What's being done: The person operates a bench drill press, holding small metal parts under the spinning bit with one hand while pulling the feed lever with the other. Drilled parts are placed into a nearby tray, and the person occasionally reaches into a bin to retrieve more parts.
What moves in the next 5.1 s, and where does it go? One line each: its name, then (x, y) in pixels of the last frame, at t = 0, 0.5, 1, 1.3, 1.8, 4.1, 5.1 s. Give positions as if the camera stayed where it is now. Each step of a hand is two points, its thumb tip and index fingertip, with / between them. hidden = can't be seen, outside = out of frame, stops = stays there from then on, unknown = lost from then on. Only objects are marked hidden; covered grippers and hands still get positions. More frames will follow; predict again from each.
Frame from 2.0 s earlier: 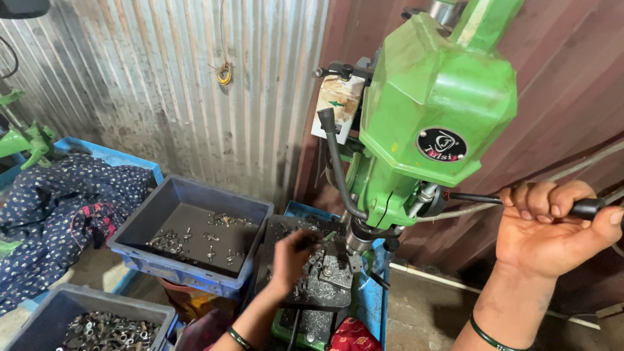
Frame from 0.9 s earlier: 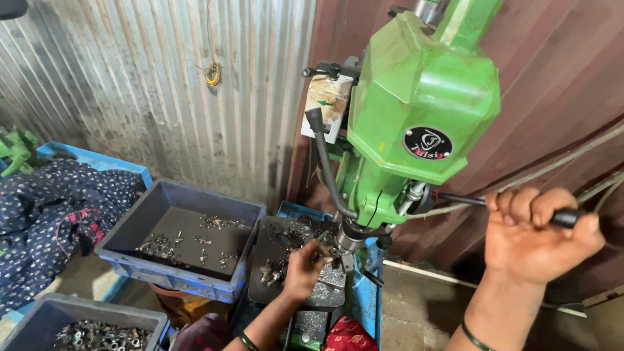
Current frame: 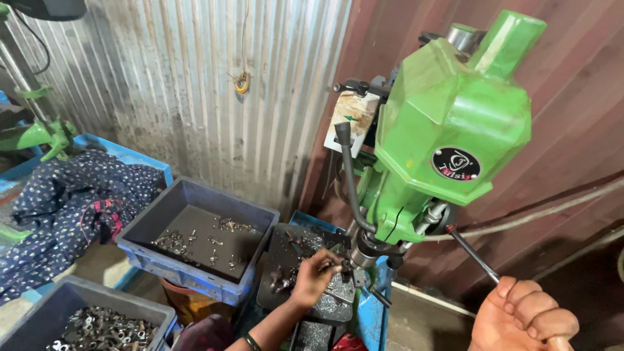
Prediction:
drill press feed lever with black grip: (502, 285) (540, 218) (537, 218) (534, 216) (525, 237) hidden (512, 286)
left hand: (341, 267)/(340, 261) (340, 260)/(333, 264) (336, 280)/(333, 271) (337, 275)/(336, 269) (336, 266)/(340, 260) (349, 268)/(343, 255) (350, 279)/(344, 267)
right hand: (560, 334)/(530, 333) outside/(592, 241) (623, 222)/(582, 236) (619, 221)/(578, 235) (608, 267)/(563, 273) unknown

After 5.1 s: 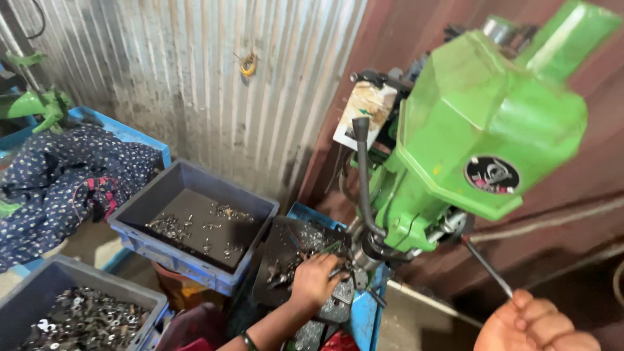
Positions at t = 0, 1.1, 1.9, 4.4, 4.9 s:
drill press feed lever with black grip: (514, 297) (550, 226) (521, 280) (531, 219) (546, 223)
right hand: (559, 340)/(546, 350) outside/(597, 245) (575, 323)/(554, 323) (584, 221)/(563, 236) outside/(589, 241)

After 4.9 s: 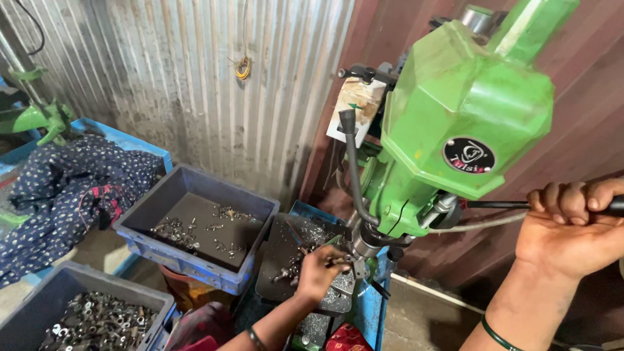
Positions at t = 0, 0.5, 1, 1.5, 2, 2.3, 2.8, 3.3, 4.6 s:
drill press feed lever with black grip: (541, 205) (509, 281) (516, 274) (544, 199) (517, 264) (510, 284) (536, 206) (535, 210) (502, 269)
left hand: (347, 267)/(344, 256) (345, 268)/(341, 256) (340, 259)/(338, 257) (332, 263)/(333, 255) (340, 261)/(342, 252) (339, 263)/(341, 256) (302, 243)/(307, 232) (287, 279)/(284, 264) (343, 261)/(341, 238)
right hand: outside/(584, 221) (577, 339)/(529, 335) (606, 343)/(548, 320) outside/(584, 213) (599, 314)/(552, 309) (558, 321)/(532, 327) (585, 208)/(574, 232) (587, 214)/(575, 239) (563, 327)/(518, 316)

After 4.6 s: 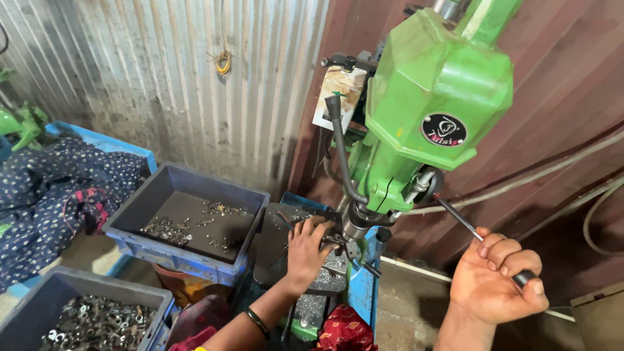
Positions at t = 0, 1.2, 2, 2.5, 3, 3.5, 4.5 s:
drill press feed lever with black grip: (481, 239) (509, 158) (483, 241) (509, 186) (509, 181) (511, 181) (483, 251)
small metal part with ring ends: (334, 241) (331, 242) (336, 240) (318, 234) hidden hidden hidden
left hand: (335, 245)/(331, 224) (328, 242)/(326, 235) (330, 242)/(333, 233) (312, 231)/(320, 228) (301, 244)/(309, 234) (324, 248)/(330, 237) (332, 240)/(324, 223)
right hand: (535, 285)/(496, 280) (594, 144)/(543, 160) (537, 286)/(501, 282) (591, 194)/(543, 207) (595, 188)/(542, 197) (599, 190)/(541, 199) (539, 296)/(499, 288)

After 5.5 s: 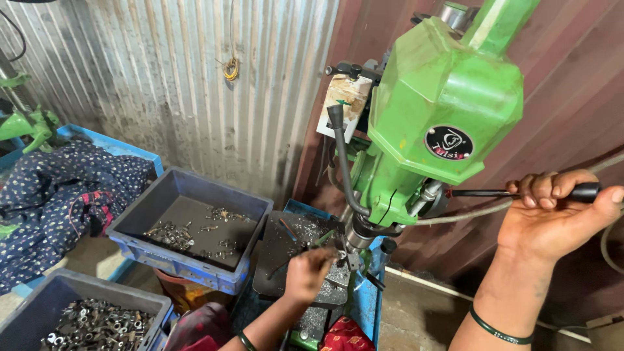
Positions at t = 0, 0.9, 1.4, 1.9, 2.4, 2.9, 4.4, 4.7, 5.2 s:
drill press feed lever with black grip: (522, 193) (525, 203) (520, 219) (492, 266) (528, 189) (525, 186) (509, 236) (491, 267) (517, 219)
small metal part with ring ends: (335, 255) (336, 250) (336, 256) (337, 254) (315, 238) hidden hidden hidden hidden
left hand: (332, 260)/(333, 251) (334, 257)/(333, 251) (331, 257)/(335, 253) (331, 255)/(335, 250) (312, 239)/(315, 233) (321, 271)/(318, 256) (338, 259)/(333, 249) (339, 259)/(333, 250) (336, 248)/(330, 249)
right hand: (623, 204)/(554, 210) (603, 217)/(566, 224) (604, 248)/(557, 247) (548, 315)/(513, 316) (606, 188)/(570, 197) (613, 187)/(565, 193) (590, 275)/(539, 274) (552, 319)/(515, 311) (613, 253)/(555, 242)

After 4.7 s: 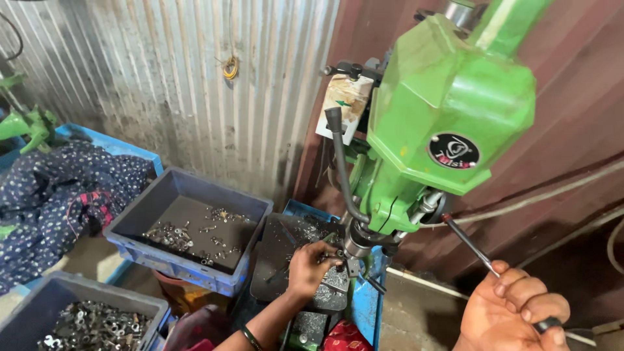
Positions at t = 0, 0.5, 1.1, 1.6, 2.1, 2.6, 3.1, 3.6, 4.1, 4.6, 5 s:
drill press feed lever with black grip: (495, 273) (523, 224) (529, 196) (530, 207) (503, 270) (532, 198) (531, 186) (529, 188) (530, 190) (528, 191) (527, 212)
small metal part with ring ends: (335, 256) (339, 254) (329, 263) (335, 259) (337, 255) (323, 244) hidden hidden hidden hidden hidden
small metal part with ring ends: hidden hidden hidden hidden hidden hidden hidden (306, 244) (331, 252) (332, 254) (335, 255)
left hand: (339, 262)/(333, 252) (336, 250)/(331, 252) (332, 268)/(327, 258) (335, 264)/(332, 254) (334, 259)/(334, 251) (324, 252)/(324, 245) (302, 259)/(305, 247) (312, 240)/(317, 234) (342, 256)/(334, 244) (337, 263)/(329, 250) (339, 264)/(329, 254)
right hand: (558, 327)/(520, 318) outside/(562, 249) outside/(569, 206) (623, 229)/(566, 231) (550, 309)/(524, 312) (622, 212)/(572, 220) (618, 189)/(568, 197) outside/(567, 201) outside/(565, 202) outside/(564, 207) (611, 243)/(556, 237)

